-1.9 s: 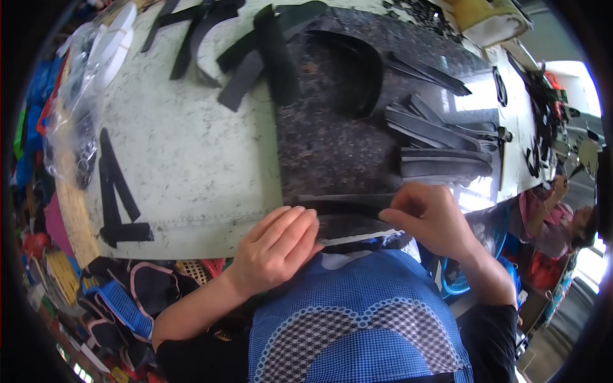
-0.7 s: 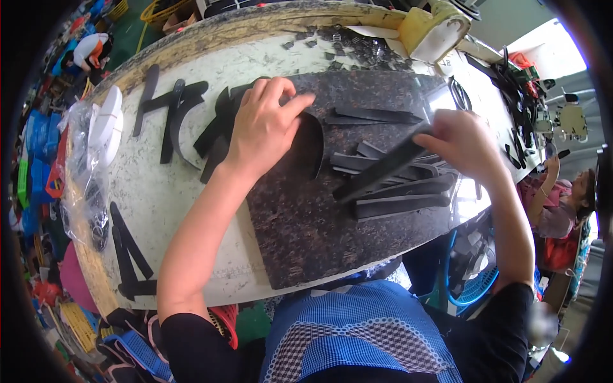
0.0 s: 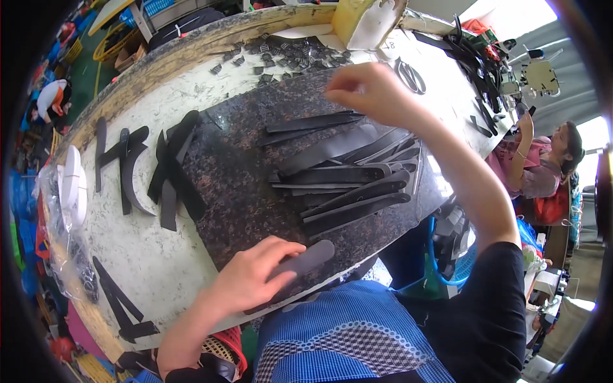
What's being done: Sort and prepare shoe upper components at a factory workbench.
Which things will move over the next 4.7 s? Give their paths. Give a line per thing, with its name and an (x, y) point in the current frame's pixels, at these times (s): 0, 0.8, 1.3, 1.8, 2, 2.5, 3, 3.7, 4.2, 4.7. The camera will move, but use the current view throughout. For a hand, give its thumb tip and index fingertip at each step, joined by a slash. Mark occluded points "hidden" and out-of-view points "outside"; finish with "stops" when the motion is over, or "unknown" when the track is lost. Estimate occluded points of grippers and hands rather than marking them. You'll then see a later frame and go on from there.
wide grey leather strip: (292, 270) (285, 262) (281, 268) (281, 256) (286, 254) (358, 193) (346, 196) hidden hidden hidden
narrow black strip: (314, 122) (328, 226) (278, 263) (282, 265) (286, 261) (356, 190) (345, 193) hidden hidden hidden
narrow black strip: (297, 135) (297, 135) (297, 135) (297, 135) (297, 135) (297, 135) (265, 112) (174, 171) (214, 189) (225, 230)
wide grey leather strip: (170, 187) (170, 187) (170, 187) (170, 187) (170, 187) (170, 187) (148, 171) (104, 185) (117, 189) (116, 228)
wide grey leather strip: (182, 182) (182, 182) (182, 182) (182, 182) (182, 182) (182, 182) (168, 159) (111, 182) (174, 156) (186, 191)
wide grey leather strip: (163, 172) (163, 172) (163, 172) (163, 172) (163, 172) (163, 172) (187, 186) (136, 175) hidden hidden
left hand: (292, 281)/(300, 255) (266, 296)/(260, 281) (269, 297)/(263, 282) (263, 298)/(260, 284) (258, 294)/(260, 281) (229, 228)/(211, 213) (123, 177)/(118, 163) (77, 207)/(74, 196) (84, 211)/(84, 203) (203, 228)/(187, 213)
right hand: (335, 98)/(336, 92) (305, 222)/(316, 201) (261, 273)/(266, 266) (305, 262)/(318, 254) (327, 250)/(334, 252) (402, 197)/(425, 199) (275, 115)/(274, 107) (187, 170)/(186, 168) (230, 188)/(228, 184) (241, 228)/(240, 231)

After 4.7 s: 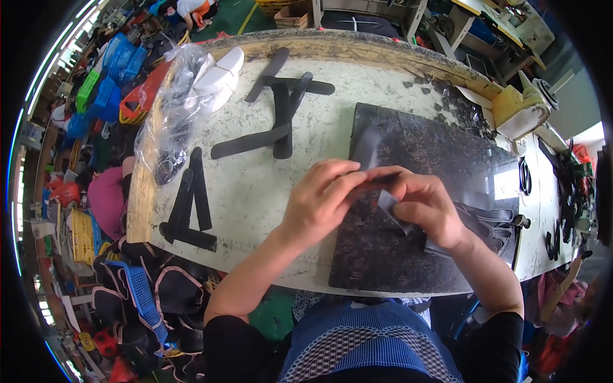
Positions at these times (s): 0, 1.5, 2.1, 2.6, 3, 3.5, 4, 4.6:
silver marking pen with blue tip: hidden hidden hidden hidden (508, 249) (508, 249) (490, 251) hidden
narrow black strip: (391, 206) (444, 264) (362, 255) (370, 259) (374, 259) (373, 272) hidden hidden
wide grey leather strip: (368, 158) (376, 254) (338, 250) (365, 252) (376, 252) (381, 269) hidden hidden
left hand: (350, 195)/(359, 175) (344, 279)/(363, 273) (345, 290)/(344, 274) (346, 288)/(342, 278) (351, 283)/(353, 258) (353, 295)/(369, 273) (467, 243)/(482, 232) (464, 233)/(486, 200)
right hand: (399, 211)/(397, 213) (448, 265)/(445, 265) (347, 258)/(354, 261) (366, 263)/(392, 255) (414, 261)/(414, 265) (403, 274)/(423, 274) (498, 243)/(500, 242) (497, 250)/(501, 247)

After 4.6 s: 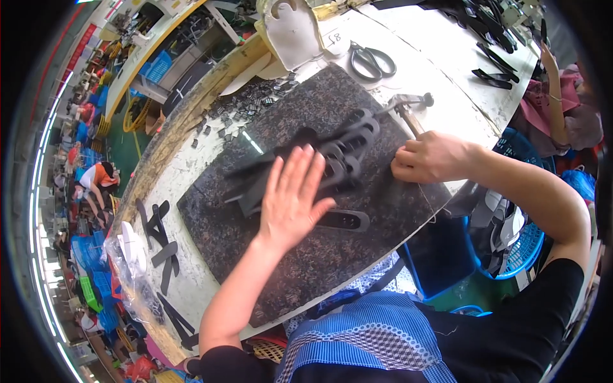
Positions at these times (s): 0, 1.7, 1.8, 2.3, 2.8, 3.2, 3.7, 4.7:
silver marking pen with blue tip: hidden (480, 160) (484, 163) (464, 178) (382, 216) (416, 170) (530, 170) (386, 192)
grey strip with black backing: (330, 219) (330, 219) (330, 219) (330, 219) (354, 236) (369, 187) (373, 185) (373, 185)
grey strip with black backing: hidden (347, 157) (347, 157) (342, 128) (351, 148) (306, 137) (357, 243) (360, 233)
left hand: (335, 203)/(321, 156) (258, 164)/(255, 142) (254, 158)/(247, 133) (314, 151)/(322, 140) (337, 192)/(333, 164) (289, 154)/(293, 139) (318, 252)/(314, 243) (347, 248)/(341, 237)
right hand: (409, 168)/(406, 165) (456, 179)/(455, 176) (458, 178)/(457, 176) (464, 182)/(446, 178) (389, 241)/(381, 229) (417, 187)/(408, 181) (546, 168)/(518, 137) (379, 183)/(371, 187)

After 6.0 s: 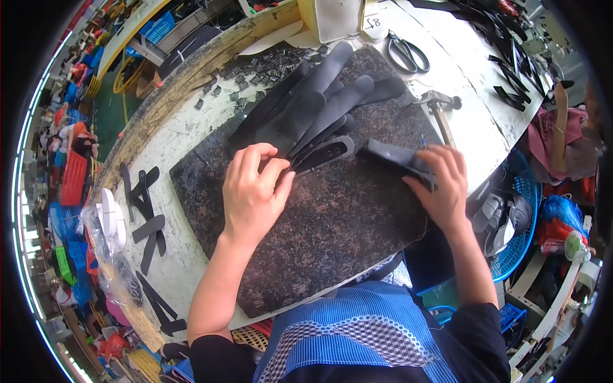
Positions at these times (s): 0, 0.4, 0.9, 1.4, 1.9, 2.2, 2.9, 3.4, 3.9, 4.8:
silver marking pen with blue tip: (428, 161) (429, 199) (445, 171) (437, 173) (357, 178) (357, 171) (467, 208) (351, 236) (351, 198) (385, 158)
grey strip with black backing: (400, 153) (430, 123) stops
grey strip with black backing: (395, 165) (419, 131) stops
grey strip with black backing: (321, 155) (331, 153) (332, 152) (308, 209) (300, 197) (322, 193) (337, 197) (337, 197) (308, 205) (295, 226)
grey strip with black backing: hidden hidden hidden (302, 236) (328, 250) (330, 257) (321, 238) (301, 245) (320, 244) (320, 244)
grey strip with black backing: (297, 123) (297, 123) (297, 123) (297, 123) (297, 123) (297, 123) (297, 123) (297, 123) (297, 123) (303, 151)
left hand: (289, 178)/(286, 162) (319, 164)/(323, 140) (321, 166)/(327, 151) (375, 244)/(393, 222) (314, 255)/(318, 236) (320, 267)/(321, 249) (324, 270)/(317, 256) (306, 259)/(306, 247) (295, 220)/(296, 209) (273, 199)/(268, 181)
right hand: (408, 187)/(421, 161) (413, 198)/(407, 186) (427, 163)/(424, 155) (411, 168)/(405, 159) (347, 203)/(335, 187) (366, 190)/(351, 186) (455, 195)/(430, 202) (330, 241)/(323, 239) (328, 199)/(325, 200) (365, 153)/(354, 164)

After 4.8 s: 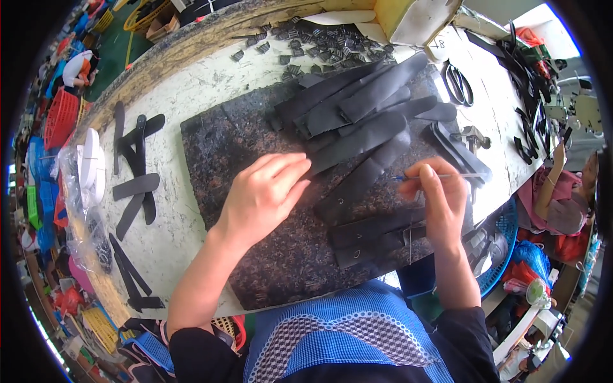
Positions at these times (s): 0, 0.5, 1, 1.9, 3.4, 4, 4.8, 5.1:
silver marking pen with blue tip: (439, 176) (382, 197) (441, 173) (520, 222) (403, 200) (457, 189) (370, 197) (347, 205)
grey strip with black backing: (378, 228) (378, 228) (378, 228) (412, 211) hidden hidden hidden hidden
grey strip with black backing: (378, 249) (378, 249) (378, 249) (407, 221) hidden hidden hidden hidden
grey strip with black backing: (366, 175) (366, 175) (366, 175) (393, 174) hidden hidden hidden hidden
grey strip with black backing: (356, 143) (374, 190) (374, 162) (395, 186) hidden hidden hidden hidden
grey strip with black backing: (383, 122) (383, 122) (383, 122) (383, 122) (365, 183) (331, 202) (321, 200) (333, 185)
left hand: (305, 183)/(307, 163) (325, 219)/(331, 209) (317, 194)/(325, 183) (345, 225)/(370, 195) (315, 222)/(320, 208) (334, 236)/(337, 232) (286, 214)/(287, 196) (285, 197)/(293, 184)
right hand: (423, 166)/(405, 172) (358, 200)/(354, 198) (430, 164)/(413, 167) (517, 210)/(505, 204) (373, 201)/(366, 202) (442, 179)/(422, 181) (341, 194)/(334, 196) (316, 208)/(313, 205)

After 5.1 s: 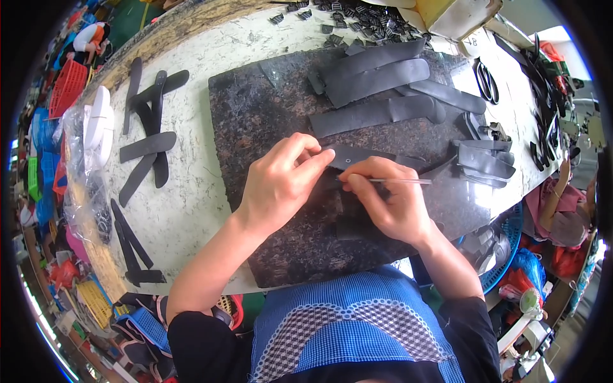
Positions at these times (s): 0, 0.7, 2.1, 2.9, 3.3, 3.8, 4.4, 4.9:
silver marking pen with blue tip: (385, 181) (384, 226) (545, 241) (536, 246) (445, 80) (482, 176) (412, 213) (398, 236)
grey strip with black backing: (369, 160) (371, 160) (407, 168) hidden hidden hidden hidden hidden
grey strip with black backing: (378, 82) (378, 82) (378, 82) (417, 71) (364, 72) (371, 160) (364, 178) (363, 182)
grey strip with black backing: (372, 60) (372, 60) (372, 60) (409, 49) (351, 61) (357, 137) stops
grey strip with black backing: (448, 96) (448, 96) (448, 96) (448, 96) (421, 90) (427, 202) (375, 227) (386, 213)
left hand: (316, 168)/(328, 154) (329, 249)/(337, 239) (361, 229)/(402, 172) (427, 130)/(436, 80) (341, 105)/(335, 91) (339, 182)/(337, 177) (317, 193)/(324, 191) (334, 254)/(343, 242)
right hand: (353, 181)/(349, 178) (361, 229)/(358, 226) (548, 235)/(543, 222) (538, 232)/(530, 216) (436, 102)/(439, 84) (470, 187)/(457, 168) (398, 207)/(396, 193) (370, 237)/(369, 231)

